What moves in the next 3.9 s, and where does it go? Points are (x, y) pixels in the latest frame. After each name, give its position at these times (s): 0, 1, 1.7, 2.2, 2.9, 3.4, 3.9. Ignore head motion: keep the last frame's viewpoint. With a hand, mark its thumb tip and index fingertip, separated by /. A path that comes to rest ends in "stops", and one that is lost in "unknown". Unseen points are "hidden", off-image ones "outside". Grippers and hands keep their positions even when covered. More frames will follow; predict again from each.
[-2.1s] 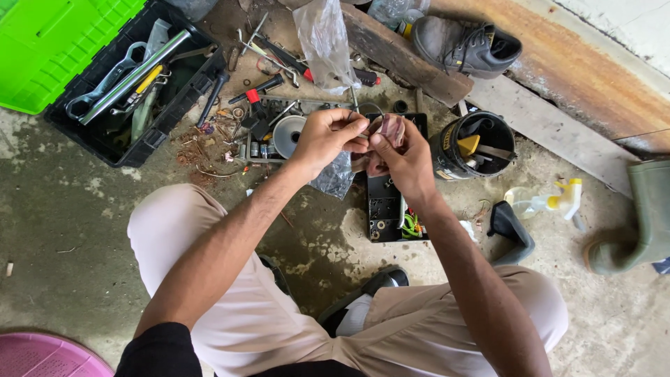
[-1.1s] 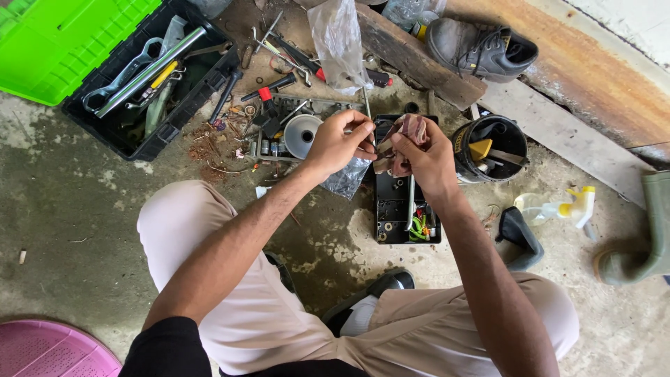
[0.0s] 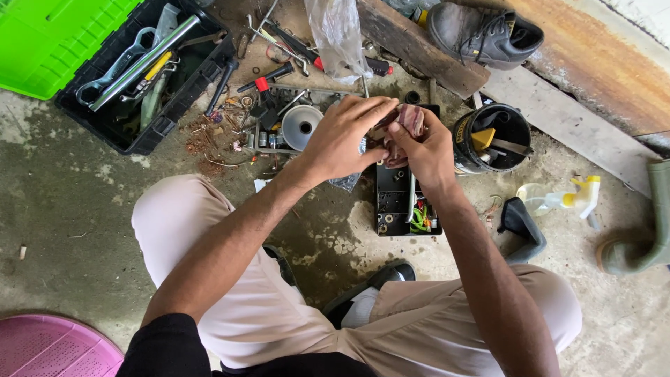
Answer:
dirty pinkish rag: (405, 128) (400, 129) (397, 134) (404, 130) (405, 134) (393, 142) (394, 138)
thin dark ring: hidden hidden hidden (370, 146) (371, 131) (386, 125) (373, 150)
left hand: (386, 149)/(393, 100) (381, 149)/(375, 112) (384, 135)/(384, 123) (378, 137)/(380, 131) (369, 107)/(367, 101) (380, 125)/(378, 118) (377, 141)/(379, 138)
right hand: (393, 122)/(403, 107) (413, 112)/(405, 114) (391, 137)/(394, 113) (392, 128)/(404, 104) (389, 131)/(398, 110) (375, 142)/(396, 126) (377, 151)/(387, 117)

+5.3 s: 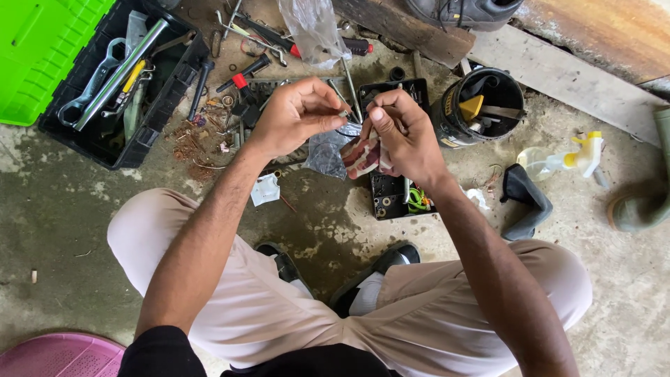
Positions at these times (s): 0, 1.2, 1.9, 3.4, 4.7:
dirty pinkish rag: (365, 153) (368, 165) (373, 146) (384, 146) (362, 160)
thin dark ring: (348, 124) (354, 129) (356, 110) hidden hidden
small clear plastic parts bag: (329, 155) (329, 155) (329, 155) (346, 154) (339, 146)
left hand: (346, 123)/(340, 104) (353, 134)/(337, 134) (362, 119)/(352, 103) (342, 148)/(341, 144) (328, 151)/(327, 146)
right hand: (375, 112)/(366, 110) (366, 129)/(359, 138) (365, 119)/(364, 116) (377, 121)/(373, 115) (352, 138)/(346, 131)

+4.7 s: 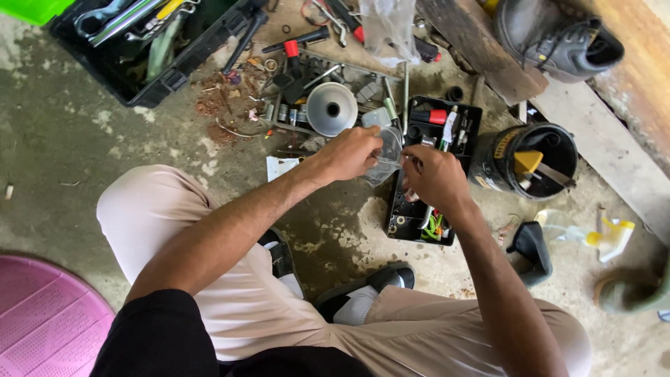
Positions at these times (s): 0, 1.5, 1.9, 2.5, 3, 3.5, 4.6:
dirty pinkish rag: (409, 186) hidden (328, 77) (325, 72) (321, 69) (325, 65) hidden
small clear plastic parts bag: (384, 159) (346, 148) stops
black T-shaped tool with red collar: (291, 48) (291, 48) (291, 48) (293, 50) (286, 62) (292, 56) (296, 59)
left hand: (373, 162)/(375, 157) (290, 103)/(283, 79) (280, 82)/(269, 52) (287, 87)/(279, 59) (294, 91)/(287, 68) (297, 93)/(291, 72) (296, 99)/(293, 78)
right hand: (407, 161)/(402, 151) (340, 90)/(339, 75) (312, 43)/(311, 34) (302, 44)/(304, 42) (317, 34)/(316, 30) (316, 36)/(311, 35) (328, 41)/(325, 38)

